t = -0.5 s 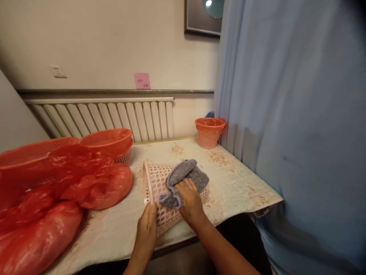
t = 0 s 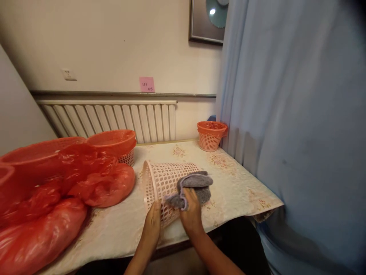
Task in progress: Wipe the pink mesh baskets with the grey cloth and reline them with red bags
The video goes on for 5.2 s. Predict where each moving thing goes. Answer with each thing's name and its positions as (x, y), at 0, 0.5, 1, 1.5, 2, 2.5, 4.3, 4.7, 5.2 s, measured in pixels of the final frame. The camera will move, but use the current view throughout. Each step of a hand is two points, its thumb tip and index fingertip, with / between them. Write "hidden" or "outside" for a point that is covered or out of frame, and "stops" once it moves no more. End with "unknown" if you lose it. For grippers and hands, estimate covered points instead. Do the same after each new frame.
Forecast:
pink mesh basket: (172, 189) (167, 196) (167, 193) (165, 198) (161, 199) hidden (159, 189) (158, 193) (157, 192)
grey cloth: (190, 189) (181, 185) (203, 186) (165, 202) (197, 188) (162, 208) (164, 194) (174, 183) (177, 191)
left hand: (161, 200)/(168, 199) (153, 203)/(161, 203) (157, 219)/(163, 213) (155, 220)/(159, 216) (155, 228)/(162, 220) unknown
right hand: (183, 200)/(178, 188) (174, 198)/(168, 184) (198, 189)/(197, 179) (154, 229)/(147, 213) (195, 194)/(194, 184) (154, 239)/(145, 219) (157, 217)/(151, 204) (170, 198)/(162, 185) (170, 210)/(166, 195)

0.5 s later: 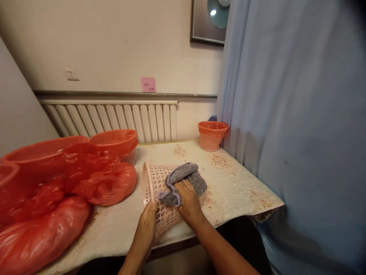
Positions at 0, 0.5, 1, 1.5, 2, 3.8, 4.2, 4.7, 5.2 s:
pink mesh basket: (170, 194) (170, 192) (168, 196) (163, 198) hidden (161, 187) (161, 191) stops
grey cloth: (184, 183) (205, 185) (168, 200) (199, 187) (166, 206) (167, 193) (176, 182) (180, 189) (191, 183)
left hand: (157, 200)/(164, 201) (160, 216)/(166, 211) (158, 218)/(163, 214) (158, 225)/(165, 218) unknown
right hand: (177, 196)/(171, 182) (200, 188)/(199, 179) (158, 226)/(151, 211) (198, 192)/(196, 183) (158, 236)/(149, 216) (160, 215)/(154, 202) (173, 196)/(165, 183) (173, 209)/(169, 193) (188, 194)/(184, 182)

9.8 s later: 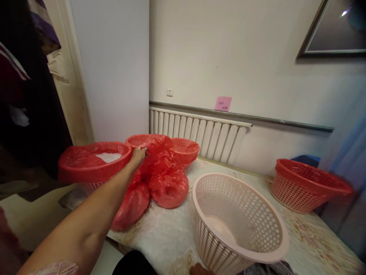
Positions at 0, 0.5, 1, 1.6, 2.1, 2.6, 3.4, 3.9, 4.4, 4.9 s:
red plastic bag: (157, 154) (155, 139) (167, 147) (252, 198) (285, 179) (259, 196) (249, 181) (265, 164) (280, 175) (295, 188)
left hand: (149, 144)/(149, 144) (146, 123)/(149, 121) (151, 96)/(156, 97) outside (231, 197)/(221, 178) (233, 195)/(229, 185) (182, 166)/(185, 159) unknown

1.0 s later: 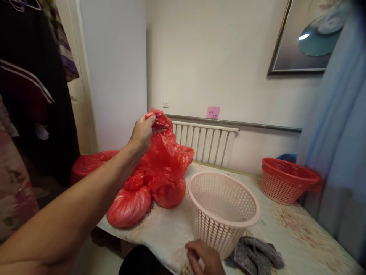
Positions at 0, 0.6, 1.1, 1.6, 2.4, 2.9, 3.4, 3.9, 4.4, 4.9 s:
red plastic bag: (166, 149) (224, 178) (252, 167) (235, 181) (230, 171) (240, 157) (251, 165) (261, 174) (230, 185) (211, 186)
left hand: (154, 115)/(158, 115) (249, 146)/(254, 139) (212, 180)/(207, 169) (213, 178)/(212, 173) (178, 165)/(181, 159) unknown
right hand: (192, 258)/(184, 254) (234, 158)/(230, 153) (270, 159)/(271, 151) (258, 167)/(258, 159) (364, 146)/(351, 145) (250, 166)/(250, 162) unknown

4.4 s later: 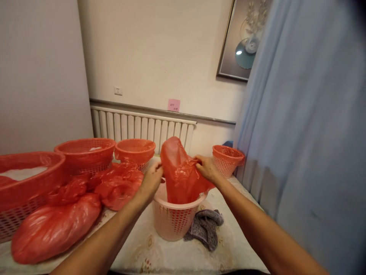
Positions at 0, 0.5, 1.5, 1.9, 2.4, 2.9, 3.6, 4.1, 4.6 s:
red plastic bag: (183, 174) (166, 179) (169, 193) (169, 188) (173, 181) (173, 183) (178, 181) stops
left hand: (169, 165)/(169, 163) (153, 153)/(153, 149) (144, 171)/(149, 172) (138, 169)/(140, 172) (139, 170)/(142, 162) (154, 162)/(150, 166) (158, 161)/(157, 162) unknown
right hand: (197, 165)/(191, 164) (178, 187)/(176, 190) (183, 182)/(180, 180) (192, 171)/(191, 167) (210, 163)/(211, 166) (207, 164)/(204, 164) (198, 166)/(199, 168) unknown

